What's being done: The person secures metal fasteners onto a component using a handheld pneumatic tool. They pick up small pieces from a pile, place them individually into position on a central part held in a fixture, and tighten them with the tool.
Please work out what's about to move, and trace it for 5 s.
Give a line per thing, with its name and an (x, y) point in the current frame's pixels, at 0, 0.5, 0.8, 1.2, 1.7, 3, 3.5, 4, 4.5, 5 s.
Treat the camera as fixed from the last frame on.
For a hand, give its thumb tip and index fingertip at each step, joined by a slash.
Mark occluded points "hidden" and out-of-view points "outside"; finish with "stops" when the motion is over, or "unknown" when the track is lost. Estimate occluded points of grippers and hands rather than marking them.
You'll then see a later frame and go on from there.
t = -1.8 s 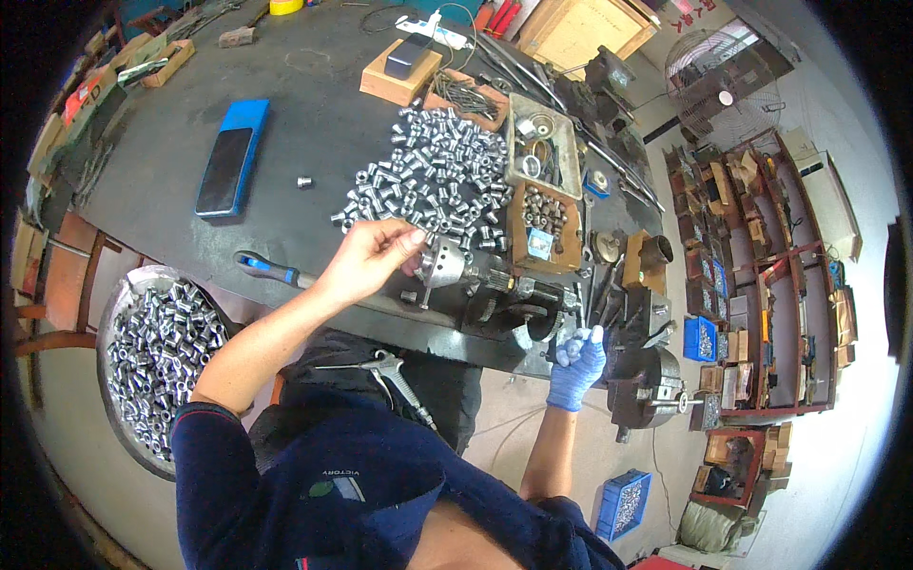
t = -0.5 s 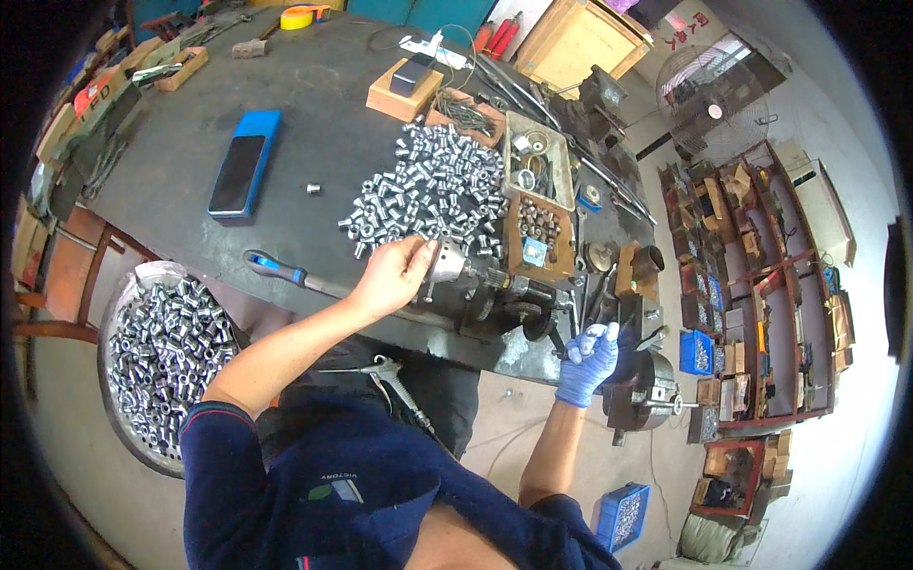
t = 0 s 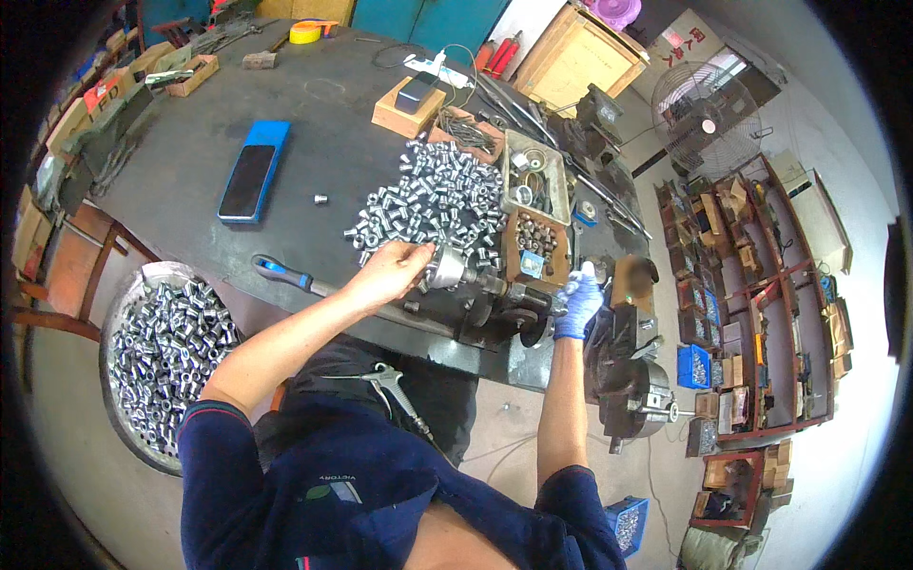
metal hand crank: (573, 289) (575, 322) (574, 295) (573, 343) (569, 325) (585, 298) (586, 333) (570, 294) (564, 293) (571, 301)
small silver metal fitting: (427, 261) (376, 244) (232, 279) hidden hidden hidden hidden hidden hidden hidden
small silver metal fitting: hidden hidden hidden hidden (339, 231) (429, 263) stops
left hand: (434, 247)/(421, 276) (377, 236)/(369, 265) (229, 269)/(224, 288) (300, 257)/(301, 242) (338, 236)/(332, 232) (432, 261)/(438, 258) (435, 251)/(433, 254) (432, 256)/(426, 248) (432, 251)/(428, 252) (433, 254)/(431, 257)
right hand: (589, 273)/(582, 274) (584, 326)/(569, 329) (594, 276)/(589, 279) (595, 344)/(582, 351) (581, 333)/(563, 338) (627, 278)/(609, 283) (629, 324)/(611, 326) (595, 266)/(582, 276) (576, 268)/(568, 280) (603, 277)/(591, 284)

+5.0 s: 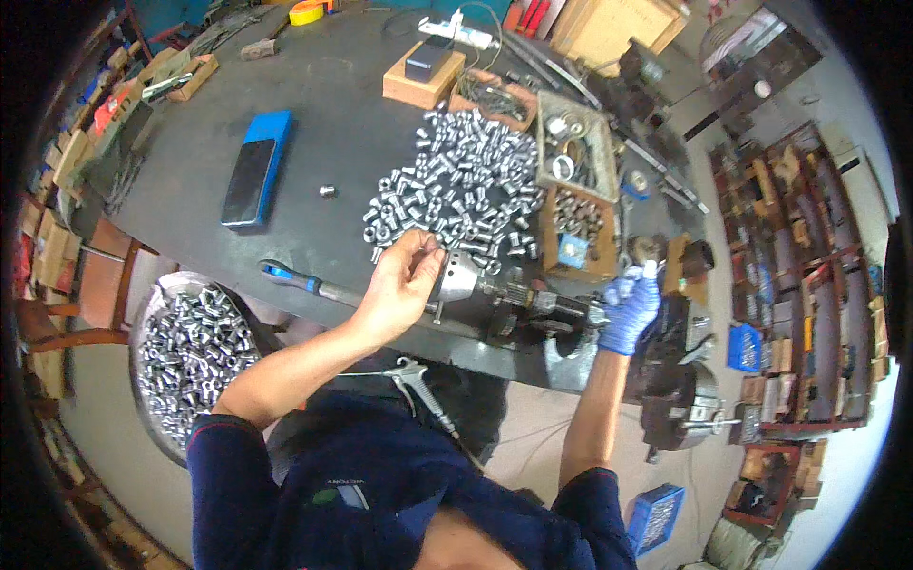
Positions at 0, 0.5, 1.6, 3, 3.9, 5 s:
metal hand crank: (615, 294) (602, 298) (629, 315) (631, 294) (636, 292) (630, 303)
small silver metal fitting: (434, 259) (418, 250) (429, 255) (426, 252) (412, 240) (441, 261)
left hand: (441, 254)/(439, 257) (434, 240)/(430, 248) (436, 245)/(438, 251) (438, 242)/(442, 250) (420, 229)/(428, 237) (443, 235)/(439, 267)
right hand: (653, 266)/(639, 274) (628, 274)/(611, 280) (681, 303)/(663, 301) (669, 266)/(659, 277) (661, 266)/(655, 273) (672, 263)/(657, 278)

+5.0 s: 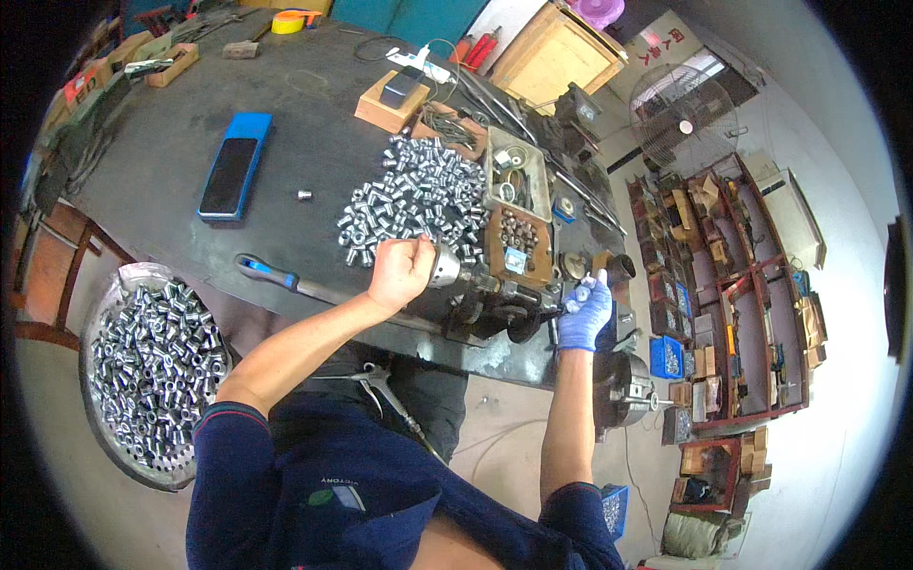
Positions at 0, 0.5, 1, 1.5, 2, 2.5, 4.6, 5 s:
metal air blow gun: (375, 378) (375, 378) (375, 378) (375, 378) (398, 382) (447, 407) (433, 396) (411, 402)
metal hand crank: (572, 301) (572, 309) (556, 338) (555, 320) stops
small silver metal fitting: (425, 258) (424, 254) (417, 256) (362, 283) (322, 338) (340, 358) (319, 355) (323, 382)
left hand: (431, 235)/(421, 264) (429, 228)/(417, 258) (422, 233)/(412, 264) (360, 259)/(363, 286) (314, 328)/(330, 328) (345, 374)/(341, 349) (324, 369)/(313, 360) (327, 396)/(318, 383)
right hand: (605, 268)/(593, 280) (608, 280)/(598, 291) (578, 334)/(568, 340) (485, 380)/(489, 371) (411, 413)/(406, 406) (436, 429)/(435, 403) (427, 411)/(433, 408) (408, 421)/(417, 413)

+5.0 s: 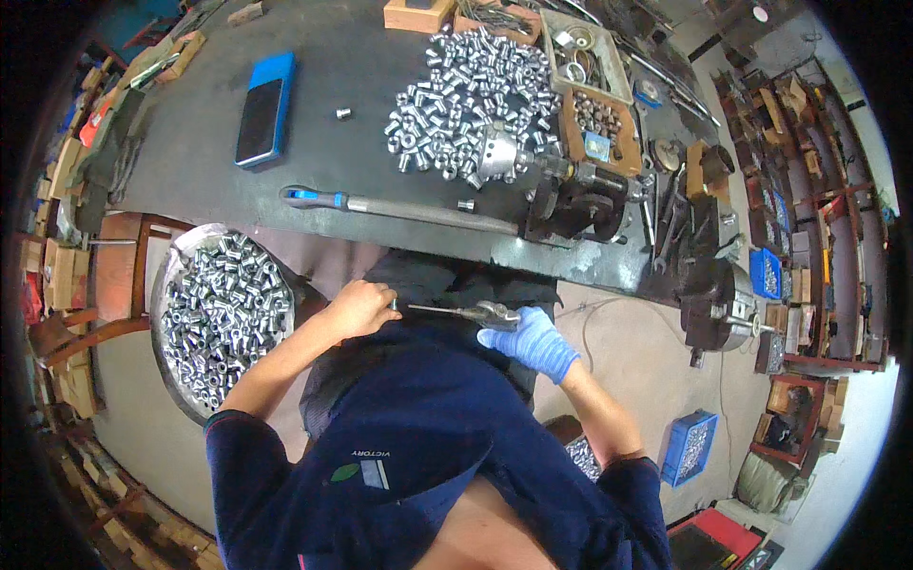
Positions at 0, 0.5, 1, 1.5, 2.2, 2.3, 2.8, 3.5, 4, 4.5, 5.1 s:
metal air blow gun: (488, 315) (548, 317) (509, 235) (460, 216) (380, 229) (373, 250) (359, 267) (354, 258) (349, 261) (349, 266) (373, 283)
metal hand crank: (646, 217) (646, 217) (646, 217) (646, 217) (646, 217) (646, 217) (646, 217) (651, 190) (645, 228) (656, 195) (644, 223)
small silver metal fitting: (392, 302) (373, 168) (367, 182) stops
left hand: (397, 317)/(387, 304) (373, 180)/(374, 159) (374, 191)/(370, 182) (381, 184)/(377, 174) (448, 293)/(419, 215) (440, 281)/(421, 218) (413, 291)/(416, 269) (416, 290)/(417, 274) (415, 289)/(416, 275) (412, 289)/(413, 272) (440, 294)/(416, 256)
right hand: (485, 337)/(496, 328) (532, 335)/(534, 314) (498, 253)/(515, 250) (464, 237)/(486, 236) (370, 287)/(405, 210) (369, 301)/(403, 219) (603, 298)/(598, 292) (661, 174)/(647, 174) (684, 226)/(662, 223) (661, 182)/(646, 182) (426, 335)/(430, 254)

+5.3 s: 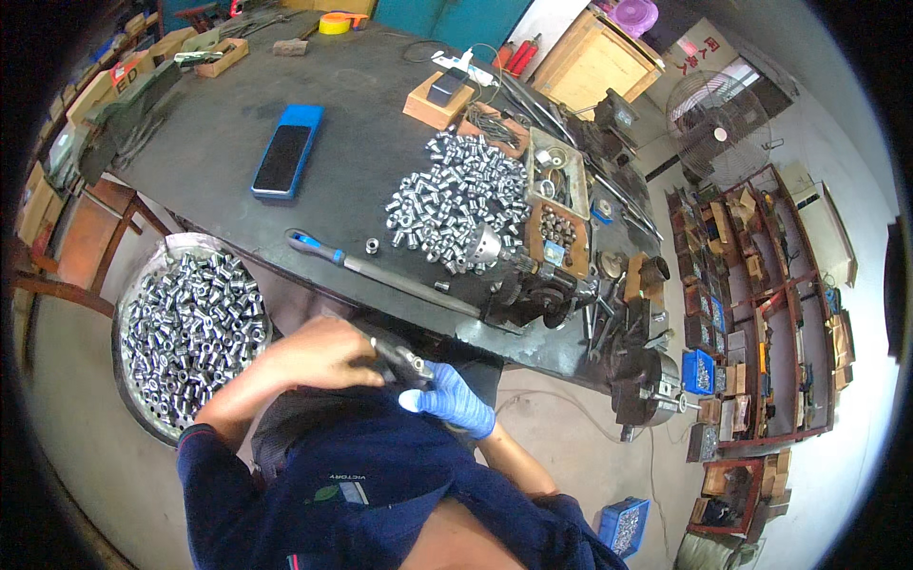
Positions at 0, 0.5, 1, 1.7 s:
metal air blow gun: (402, 365) (422, 357) (419, 344) (419, 344)
metal hand crank: (586, 313) (586, 313) (599, 295) (588, 294)
small silver metal fitting: (372, 245) (378, 237) (466, 243) (468, 241)
left hand: (381, 375)/(364, 348) (379, 251)/(371, 243) (469, 243)/(471, 239) (467, 246)/(471, 236)
right hand: (399, 399)/(390, 364) (449, 386)/(449, 367) (640, 295)/(621, 289) (607, 287)/(592, 285)

